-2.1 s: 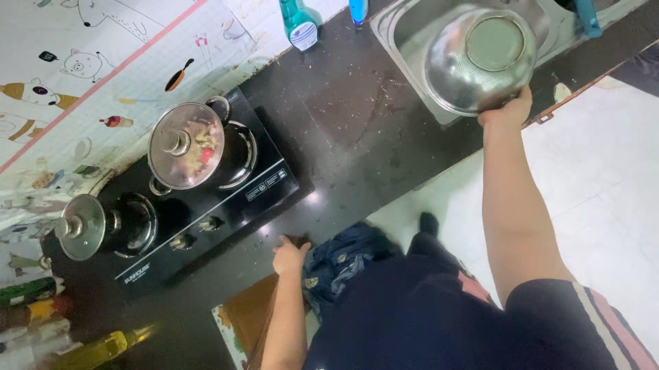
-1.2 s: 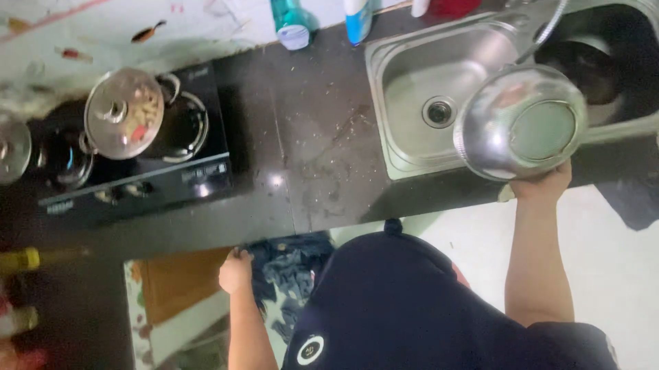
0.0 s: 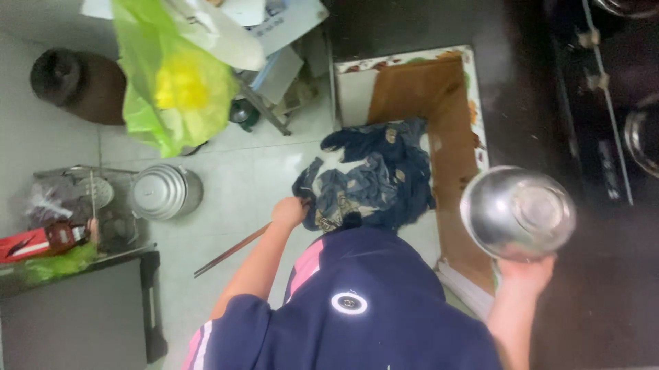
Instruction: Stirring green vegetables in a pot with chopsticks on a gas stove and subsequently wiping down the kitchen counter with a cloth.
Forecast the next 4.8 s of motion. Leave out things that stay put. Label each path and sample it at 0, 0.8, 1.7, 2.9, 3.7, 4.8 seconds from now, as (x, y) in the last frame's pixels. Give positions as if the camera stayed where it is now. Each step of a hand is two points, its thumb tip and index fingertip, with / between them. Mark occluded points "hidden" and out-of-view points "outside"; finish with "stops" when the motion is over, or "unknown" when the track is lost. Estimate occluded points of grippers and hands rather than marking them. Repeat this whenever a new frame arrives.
stainless steel colander: (517, 214) (324, 19) hidden hidden outside outside
long wooden chopsticks: (247, 242) (286, 232) (339, 296) (287, 248) (306, 177) (327, 162)
left hand: (309, 206)/(300, 207) (292, 228)/(288, 230) (345, 283)/(350, 292) (295, 244)/(294, 249) (315, 180)/(309, 184) (392, 155)/(384, 149)
right hand: (553, 247)/(540, 219) (369, 9)/(352, 20) outside (391, 60)/(392, 53) (587, 307)/(614, 325) (580, 304)/(604, 332)

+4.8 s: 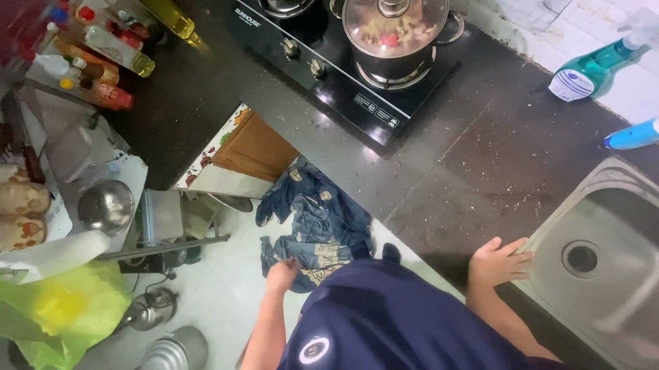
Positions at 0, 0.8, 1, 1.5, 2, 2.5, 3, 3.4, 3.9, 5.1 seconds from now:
long wooden chopsticks: (262, 319) (261, 231) (271, 221) (258, 257) (276, 154) (291, 74) (280, 70) (280, 205) (286, 234) (316, 246)
left hand: (299, 262)/(293, 260) (311, 204)/(311, 186) (325, 200)/(326, 179) (309, 222)/(308, 211) (343, 149)/(350, 122) (383, 29)/outside (374, 21)/(366, 21) (353, 187)/(346, 183) (351, 237)/(349, 204) (382, 235)/(369, 203)
right hand: (496, 239)/(528, 240) (503, 238)/(535, 240) (501, 239)/(532, 241) (502, 237)/(533, 238) (498, 242)/(527, 244) (491, 250)/(522, 254) (491, 256)/(522, 259) (485, 252)/(516, 254) (486, 253)/(517, 254) outside

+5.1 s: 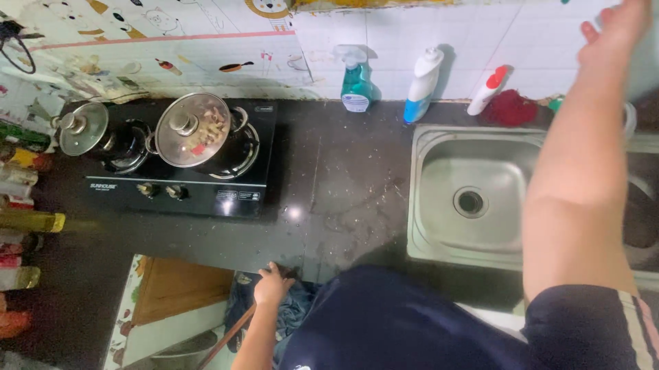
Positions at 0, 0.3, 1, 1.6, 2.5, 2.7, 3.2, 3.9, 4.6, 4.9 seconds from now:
long wooden chopsticks: (237, 327) (239, 317) (242, 304) (240, 302) outside outside outside outside outside outside
brown cleaning cloth with teal trim: hidden hidden (495, 120) (371, 201) (305, 221) (330, 198) (367, 231) (400, 193) (425, 308) (373, 269)
left hand: (293, 280)/(268, 260) (297, 276)/(270, 257) (302, 271)/(276, 249) (300, 273)/(276, 251) (259, 359)/(255, 362) outside outside outside outside outside

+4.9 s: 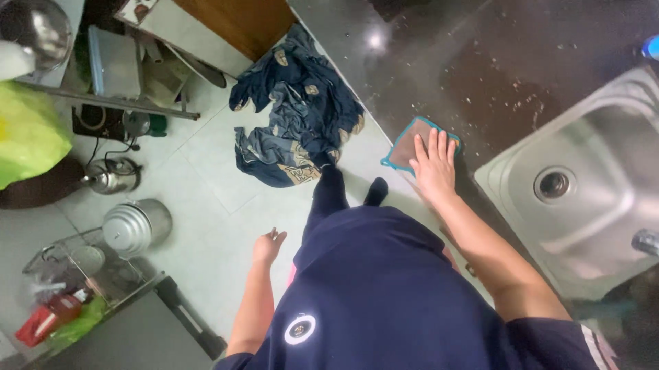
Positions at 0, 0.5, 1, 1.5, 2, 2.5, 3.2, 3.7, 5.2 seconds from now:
long wooden chopsticks: (274, 232) (279, 241) (267, 236) (260, 229) (269, 225) (275, 240) (280, 236) (279, 233) (292, 264)
brown cleaning cloth with teal trim: (420, 147) (384, 61) (352, 3) outside (348, 28) (429, 92) (469, 101) (497, 72) (407, 131)
left hand: (285, 233)/(274, 230) (290, 238)/(282, 242) (278, 230)/(276, 237) (270, 223)/(267, 231) (280, 220)/(275, 225) (288, 238)/(283, 241) (293, 237)/(288, 238) (293, 235)/(285, 235) (303, 263)/(293, 260)
right hand: (411, 163)/(418, 137) (378, 77)/(380, 48) (347, 17)/outside outside (347, 44)/(344, 19) (424, 108)/(428, 82) (453, 116)/(472, 92) (485, 85)/(501, 58) (401, 155)/(385, 138)

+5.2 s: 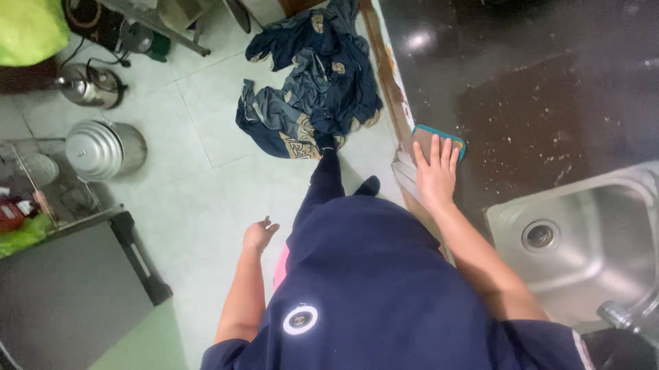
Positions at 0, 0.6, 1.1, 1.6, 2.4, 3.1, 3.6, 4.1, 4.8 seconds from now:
long wooden chopsticks: (267, 221) (260, 227) (253, 219) (267, 211) (270, 195) (270, 193) (277, 195) (281, 194) (258, 179)
brown cleaning cloth with teal trim: (438, 147) (425, 79) (436, 76) (449, 166) (452, 247) (496, 236) (487, 228) (536, 197) (472, 205)
left hand: (279, 225)/(268, 218) (273, 229)/(261, 224) (267, 221)/(256, 219) (279, 217)/(270, 212) (281, 206)/(273, 198) (282, 204)/(274, 196) (289, 203)/(280, 195) (290, 203)/(281, 194) (326, 172)/(322, 165)
right hand: (420, 166)/(415, 144) (411, 100)/(404, 74) (427, 101)/(415, 74) (434, 186)/(429, 161) (435, 261)/(436, 239) (483, 237)/(509, 231) (476, 232)/(499, 223) (533, 196)/(560, 192) (458, 210)/(477, 195)

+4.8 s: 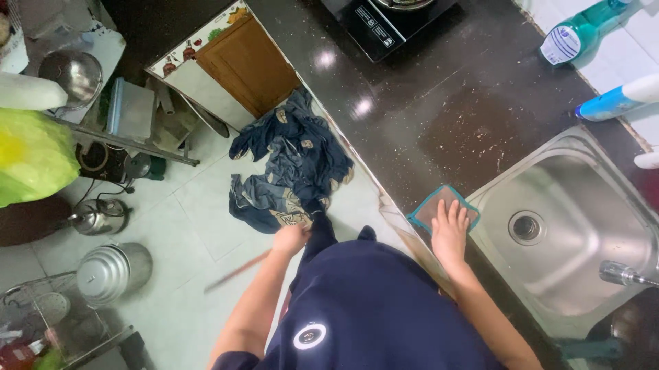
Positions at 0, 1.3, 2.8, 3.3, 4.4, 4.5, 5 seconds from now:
long wooden chopsticks: (252, 263) (315, 169) (317, 168) (317, 166) (329, 144) stops
brown cleaning cloth with teal trim: (444, 212) (481, 274) (462, 234) (487, 206) (527, 179) (524, 175) (454, 129)
left hand: (310, 234)/(305, 229) (364, 192)/(385, 168) (366, 205)/(385, 176) (363, 204)/(383, 177) (384, 180)/(404, 142) stops
right hand: (435, 221)/(443, 201) (465, 275)/(482, 263) (448, 230)/(467, 220) (476, 203)/(498, 197) (516, 175)/(539, 169) (513, 171)/(535, 164) (438, 131)/(449, 113)

